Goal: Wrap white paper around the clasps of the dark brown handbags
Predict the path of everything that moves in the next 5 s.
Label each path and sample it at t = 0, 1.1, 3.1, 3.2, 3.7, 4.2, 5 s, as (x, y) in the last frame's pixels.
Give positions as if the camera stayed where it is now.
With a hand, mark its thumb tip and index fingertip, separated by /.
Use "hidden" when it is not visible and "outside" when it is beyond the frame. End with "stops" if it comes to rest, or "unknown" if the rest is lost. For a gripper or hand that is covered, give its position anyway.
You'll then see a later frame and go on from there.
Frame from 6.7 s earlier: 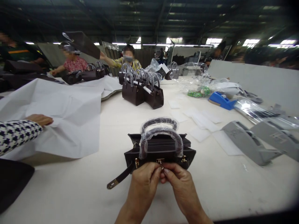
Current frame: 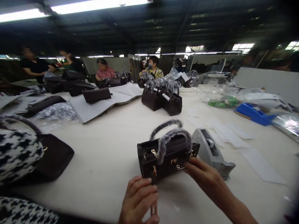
dark brown handbag with plastic-wrapped handles: (169, 157) (167, 154) (167, 159) (168, 159) (171, 154) (172, 151) (176, 151)
small white paper sheet: (262, 166) (262, 166) (173, 181) (178, 183) (182, 165) (180, 163) (179, 159)
left hand: (158, 217)/(159, 199) (169, 173)/(171, 163) unknown
right hand: (190, 171)/(183, 166) (180, 171)/(177, 169) (181, 181)/(185, 184) (179, 179)/(184, 182) (187, 166)/(185, 164) (183, 167)/(181, 161) (182, 162)/(178, 158)

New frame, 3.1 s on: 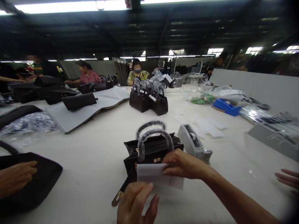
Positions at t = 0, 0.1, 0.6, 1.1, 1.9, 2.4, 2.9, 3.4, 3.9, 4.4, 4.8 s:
dark brown handbag with plastic-wrapped handles: (153, 157) (154, 156) (157, 151) (158, 148) (162, 148) (161, 147) (160, 146) (161, 147) (160, 145) (157, 144) (155, 146)
small white paper sheet: (160, 176) (164, 176) (168, 160) (166, 159) (166, 155) (165, 156) (164, 157) (164, 158) (163, 154) (166, 152) (162, 152)
right hand: (166, 175)/(170, 176) (164, 172)/(169, 175) (171, 160)/(170, 159) (168, 162)/(167, 157) (167, 158)/(164, 154) (166, 156)/(163, 155) (164, 155)/(161, 155) (164, 156)/(161, 154) (164, 153)/(161, 151) (187, 162)/(179, 162) (180, 159)/(175, 160)

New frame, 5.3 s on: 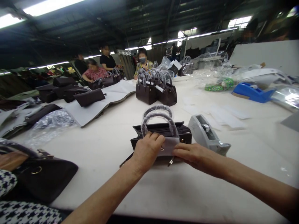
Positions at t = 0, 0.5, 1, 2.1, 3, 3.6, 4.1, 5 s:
small white paper sheet: (167, 146) (165, 148) (159, 150) (167, 142) (163, 143) (160, 143) stops
left hand: (161, 145)/(162, 143) (160, 151)/(165, 145) (160, 140)/(162, 141) (160, 152)/(161, 146) (160, 149)/(160, 149) (161, 150)/(161, 149) (162, 150)/(161, 149) (158, 146)/(158, 140)
right hand: (178, 158)/(176, 160) (166, 149)/(168, 149) (142, 170)/(135, 159) (164, 154)/(163, 152) (171, 146)/(168, 143) (165, 144)/(162, 144) (162, 148)/(163, 148) (172, 148)/(169, 143)

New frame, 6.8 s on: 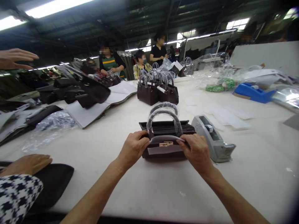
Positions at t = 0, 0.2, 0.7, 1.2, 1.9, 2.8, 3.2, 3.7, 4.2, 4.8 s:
dark brown handbag with plastic-wrapped handles: (167, 139) (167, 140) (166, 140) (166, 138) (164, 137) (166, 134) stops
small white paper sheet: (165, 144) (168, 145) (168, 145) (169, 145) (167, 144) (169, 140) (170, 140) (171, 134) (174, 133) (176, 138)
left hand: (149, 143)/(150, 143) (151, 144)/(152, 144) (149, 150)/(151, 146) (154, 147)/(156, 146) (152, 145)/(153, 146) (155, 146)/(155, 146) (157, 149)/(157, 145) (166, 135)/(173, 131) (166, 138)/(178, 130) (167, 141)/(180, 133)
right hand: (180, 141)/(181, 141) (182, 139)/(184, 140) (183, 139)/(184, 140) (184, 138)/(185, 140) (170, 144)/(167, 150) (171, 143)/(168, 147) (173, 144)/(169, 148) (174, 141)/(172, 141) (174, 141)/(173, 144) (169, 145)/(170, 153)

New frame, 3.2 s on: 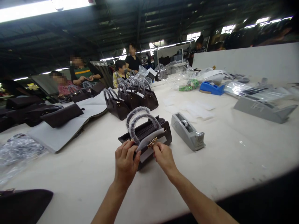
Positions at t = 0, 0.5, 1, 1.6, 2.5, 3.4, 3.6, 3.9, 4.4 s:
small white paper sheet: (151, 142) (152, 137) (154, 136) (156, 139) (157, 139) (154, 144) (154, 143) (157, 142) (157, 143)
left hand: (139, 154)/(139, 150) (147, 139)/(152, 134) (147, 142)/(156, 131) (149, 144)/(158, 134) (150, 144)/(157, 135) (149, 144)/(158, 133) (149, 144)/(157, 134) (150, 146)/(158, 134) (149, 148)/(157, 137)
right hand: (155, 146)/(152, 150) (155, 143)/(154, 143) (155, 143)/(155, 146) (151, 148)/(154, 155) (157, 145)/(156, 148) (157, 142)/(153, 141) (159, 143)/(155, 142) (157, 150)/(158, 154) (164, 153)/(163, 144)

